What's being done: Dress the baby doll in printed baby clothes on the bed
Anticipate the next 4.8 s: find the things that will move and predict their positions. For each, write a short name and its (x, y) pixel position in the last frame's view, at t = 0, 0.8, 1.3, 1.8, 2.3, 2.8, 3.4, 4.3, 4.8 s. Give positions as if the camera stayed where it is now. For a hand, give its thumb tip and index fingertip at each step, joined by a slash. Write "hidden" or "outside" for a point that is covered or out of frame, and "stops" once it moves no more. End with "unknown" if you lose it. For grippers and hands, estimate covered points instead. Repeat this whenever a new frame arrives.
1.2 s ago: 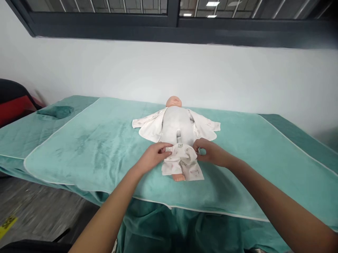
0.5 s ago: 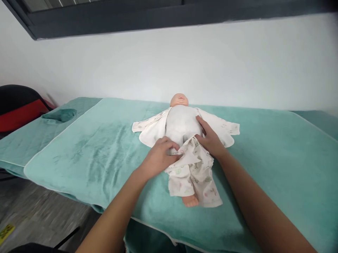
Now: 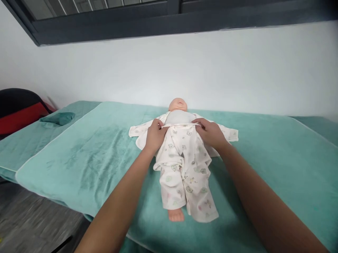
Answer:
printed baby pants: (185, 165) (185, 166) (185, 164) (185, 163) (186, 166) (184, 167) (185, 164) (184, 158) (183, 156)
left hand: (168, 129)/(163, 129) (164, 144)/(166, 138) (165, 138)/(165, 136) (166, 133)/(162, 132) (166, 133)/(164, 131) (166, 128)/(166, 128) (164, 118)/(164, 121) (162, 114)/(162, 114) (162, 121)/(167, 118)
right hand: (196, 128)/(192, 124) (197, 132)/(198, 136) (197, 134)/(198, 133) (196, 132)/(199, 126) (197, 131)/(199, 126) (195, 126)/(195, 126) (194, 122)/(194, 125) (190, 111)/(194, 115) (191, 116)/(194, 117)

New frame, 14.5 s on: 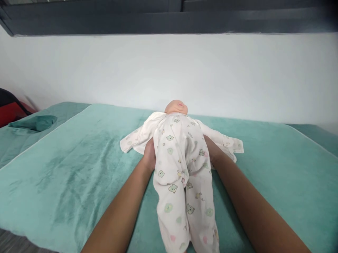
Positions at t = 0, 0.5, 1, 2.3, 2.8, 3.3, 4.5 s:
printed baby pants: (185, 176) (183, 176) (183, 176) (181, 176) (185, 205) stops
printed baby shirt: (181, 135) (181, 135) (181, 135) (181, 135) (181, 135) (181, 135) (182, 146)
left hand: (162, 135)/(161, 137) (159, 137)/(160, 138) (160, 136)/(162, 136) (153, 135)/(157, 136) (166, 173)/(171, 164) (166, 172)/(171, 158) (136, 173)/(138, 168)

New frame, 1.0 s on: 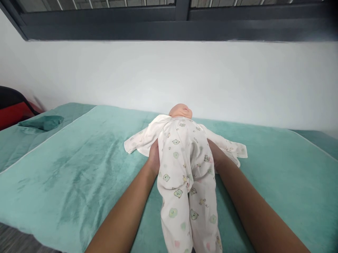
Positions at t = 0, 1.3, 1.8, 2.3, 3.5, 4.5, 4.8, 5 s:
printed baby pants: (187, 179) (184, 179) (188, 208) stops
printed baby shirt: (184, 138) (184, 138) (184, 138) (184, 138) (184, 149) (187, 150) (184, 151) (182, 156)
left hand: (164, 139)/(166, 139) (158, 137)/(161, 139) (170, 176)/(175, 166) (169, 175)/(174, 161) (141, 175)/(142, 169) (179, 177)/(183, 175) (170, 130)/(173, 131) (175, 126)/(175, 129)

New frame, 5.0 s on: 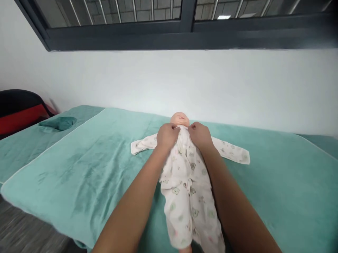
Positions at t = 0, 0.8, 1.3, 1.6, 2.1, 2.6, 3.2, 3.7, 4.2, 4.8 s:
left hand: (178, 127)/(179, 130) (182, 123)/(185, 125) (182, 121)/(183, 127) (182, 127)/(184, 127) (182, 125)/(186, 123) (179, 125)/(183, 124) (179, 128)/(182, 127) (177, 131)/(183, 126) (177, 131)/(182, 127) (183, 132)/(183, 135)
right hand: (188, 126)/(189, 130) (186, 121)/(184, 121) (186, 123)/(184, 124) (187, 125)/(184, 124) (186, 127)/(183, 124) (185, 127)/(183, 124) (185, 127)/(185, 122) (189, 126)/(185, 127) (192, 125)/(186, 124) (187, 136)/(193, 140)

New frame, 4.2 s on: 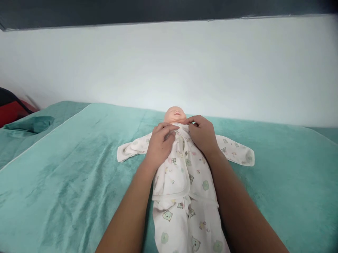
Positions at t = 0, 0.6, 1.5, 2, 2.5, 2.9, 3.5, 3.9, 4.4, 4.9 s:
left hand: (173, 134)/(180, 130) (181, 137)/(181, 140) (180, 135)/(177, 143) (180, 136)/(179, 141) (180, 153)/(180, 154) (184, 160)/(184, 160) (190, 157)/(187, 156) (190, 153)/(187, 153) (192, 156)/(186, 153) (189, 154)/(186, 150)
right hand: (192, 126)/(185, 125) (185, 142)/(194, 147) (183, 141)/(184, 139) (182, 139)/(183, 137) (181, 148)/(198, 157) (188, 156)/(196, 165) (193, 152)/(192, 158) (189, 160)/(191, 156) (184, 160)/(191, 157) (187, 155)/(192, 156)

